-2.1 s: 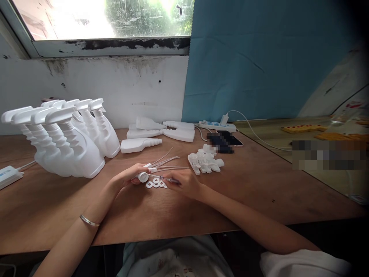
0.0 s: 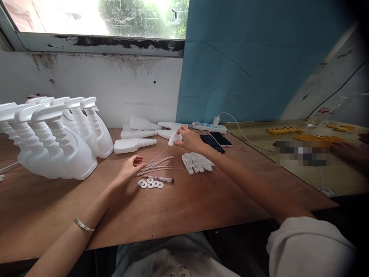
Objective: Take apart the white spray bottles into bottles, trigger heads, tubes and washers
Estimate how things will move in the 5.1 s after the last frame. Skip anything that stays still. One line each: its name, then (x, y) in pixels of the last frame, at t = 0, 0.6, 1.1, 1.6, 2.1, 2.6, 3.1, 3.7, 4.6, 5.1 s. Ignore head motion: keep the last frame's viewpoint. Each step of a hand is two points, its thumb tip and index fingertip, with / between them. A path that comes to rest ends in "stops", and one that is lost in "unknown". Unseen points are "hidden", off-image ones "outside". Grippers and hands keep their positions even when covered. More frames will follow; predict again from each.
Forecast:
white trigger head: (175, 138) (181, 152) stops
bunch of thin white tubes: (156, 165) (156, 164) (152, 166) (151, 167) (144, 169) (142, 170) (143, 170) (140, 171) (136, 173) (136, 173)
left hand: (148, 164)/(144, 160) (147, 173)/(144, 165) (137, 171)/(139, 171) (138, 173)/(140, 167) (144, 169)/(144, 168) (145, 170)/(148, 169) (145, 168)/(148, 168) (147, 169)/(150, 162) (106, 147)/(95, 138) (85, 144)/(53, 142)
right hand: (176, 142)/(177, 137) (178, 152)/(184, 147) (161, 166)/(163, 157) (165, 150)/(161, 150) (169, 156)/(165, 153) (164, 157)/(160, 154) (160, 160)/(156, 157) (159, 161)/(156, 156) (155, 175)/(151, 164) (164, 187)/(155, 185)

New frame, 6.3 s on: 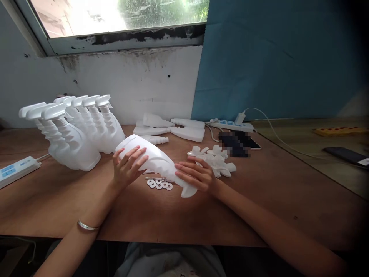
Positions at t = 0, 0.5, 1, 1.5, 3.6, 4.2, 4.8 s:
white plastic bottle: (145, 156) (146, 158) (141, 163) (145, 148) hidden (183, 117) (183, 117)
white trigger head: (189, 185) (196, 163) (196, 165) (192, 168) (188, 194) (179, 185) (179, 181)
thin white tube: hidden hidden hidden hidden (154, 182) (163, 183) (163, 182)
left hand: (149, 167)/(147, 158) (123, 152)/(130, 143) (120, 148)/(131, 141) (129, 154)/(130, 151) unknown
right hand: (182, 177)/(176, 175) (184, 166)/(186, 160) (182, 167)/(186, 162) (183, 161)/(182, 161) (189, 198)/(184, 194) (174, 191)/(177, 181) (167, 190)/(177, 175)

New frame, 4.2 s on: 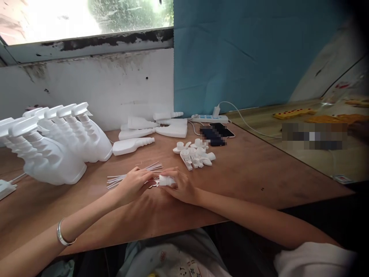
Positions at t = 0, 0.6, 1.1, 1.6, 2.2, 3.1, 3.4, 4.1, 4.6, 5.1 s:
small clear-handled screwdriver: (158, 179) (158, 179) (158, 179) (158, 179) (158, 179) (158, 179) (160, 178) (164, 165) (165, 170) (165, 174)
white trigger head: (166, 181) (166, 178) (164, 183) (166, 184) (172, 173) (152, 171) (138, 160) (136, 160) (142, 165) (144, 166)
thin white tube: (151, 182) (151, 181) (150, 184) (152, 184) (152, 167) hidden hidden hidden hidden hidden
white ring washer: hidden hidden hidden hidden hidden (155, 169) (141, 158) (140, 159) (146, 164) (148, 165)
left hand: (155, 182)/(159, 180) (155, 180)/(158, 175) (154, 185)/(161, 180) (155, 186)/(162, 188) (156, 164)/(156, 164) (151, 172)/(151, 167) (137, 160)/(137, 156) (136, 161)/(135, 157) (141, 165)/(142, 162) (142, 166)/(146, 164)
right hand: (162, 187)/(163, 178) (156, 187)/(163, 173) (155, 189)/(161, 180) (158, 189)/(163, 180) (164, 170)/(171, 166) (164, 175)/(160, 168) (162, 179)/(161, 176) (167, 169)/(166, 167) (164, 173)/(165, 172) (165, 178)/(163, 179)

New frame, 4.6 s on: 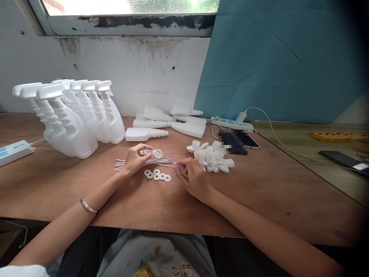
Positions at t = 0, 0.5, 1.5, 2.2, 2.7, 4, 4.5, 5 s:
small clear-handled screwdriver: (177, 164) (177, 168) (173, 175) (167, 176) (178, 170) (174, 171) (174, 172) (172, 173)
white trigger head: (153, 154) (156, 155) (150, 162) (148, 167) (147, 170) (143, 180) stops
white ring washer: (157, 154) (160, 155) (153, 164) (151, 167) (150, 169) (148, 180) stops
left hand: (152, 153)/(153, 150) (154, 155)/(158, 153) (150, 156)/(153, 159) (149, 155)/(152, 158) (150, 158)/(151, 162) (151, 171)/(151, 175) stops
right hand: (177, 167)/(178, 166) (177, 172)/(175, 172) (174, 179)/(174, 182) (172, 183)/(169, 188) (175, 172)/(180, 171) (174, 172)/(180, 169) stops

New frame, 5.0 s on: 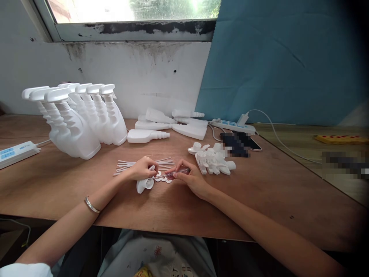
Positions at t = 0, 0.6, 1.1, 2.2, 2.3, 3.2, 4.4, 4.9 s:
small clear-handled screwdriver: (173, 174) (173, 175) (176, 172) (178, 167) (178, 166) (177, 169) (174, 171) (173, 171)
white trigger head: (145, 183) (145, 185) (146, 181) (133, 178) (133, 177) (156, 145) (184, 160) (184, 159)
white ring washer: (150, 184) (151, 187) (154, 184) (162, 183) stops
left hand: (153, 173)/(154, 177) (156, 175)/(157, 179) (155, 169)/(156, 173) (144, 170)/(144, 172) (144, 169)/(144, 171) (158, 140)/(159, 139) (181, 158)/(186, 154) (180, 159)/(183, 153)
right hand: (173, 174)/(179, 172) (172, 175)/(179, 171) (177, 172)/(184, 168) (179, 168)/(186, 166) (179, 168)/(185, 166) (176, 169)/(176, 168) (176, 172)/(174, 170) (176, 174)/(173, 171)

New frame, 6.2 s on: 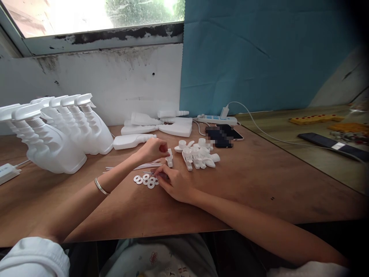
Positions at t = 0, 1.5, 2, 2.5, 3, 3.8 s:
small clear-handled screwdriver: (157, 174) (149, 196) stops
white trigger head: (170, 158) (177, 156) (179, 162) stops
white trigger head: (213, 159) (213, 159) (213, 160) (228, 163) (234, 164) (231, 160)
left hand: (169, 155)/(165, 155) (169, 165)/(169, 160) (167, 169)/(169, 165) (169, 166)/(171, 162) (212, 152)/(218, 154) (202, 149)/(205, 151)
right hand: (159, 177)/(156, 177) (186, 181)/(178, 180) (220, 160)/(214, 156) (234, 162)/(230, 158) (225, 152)/(235, 155) (231, 163)/(230, 155)

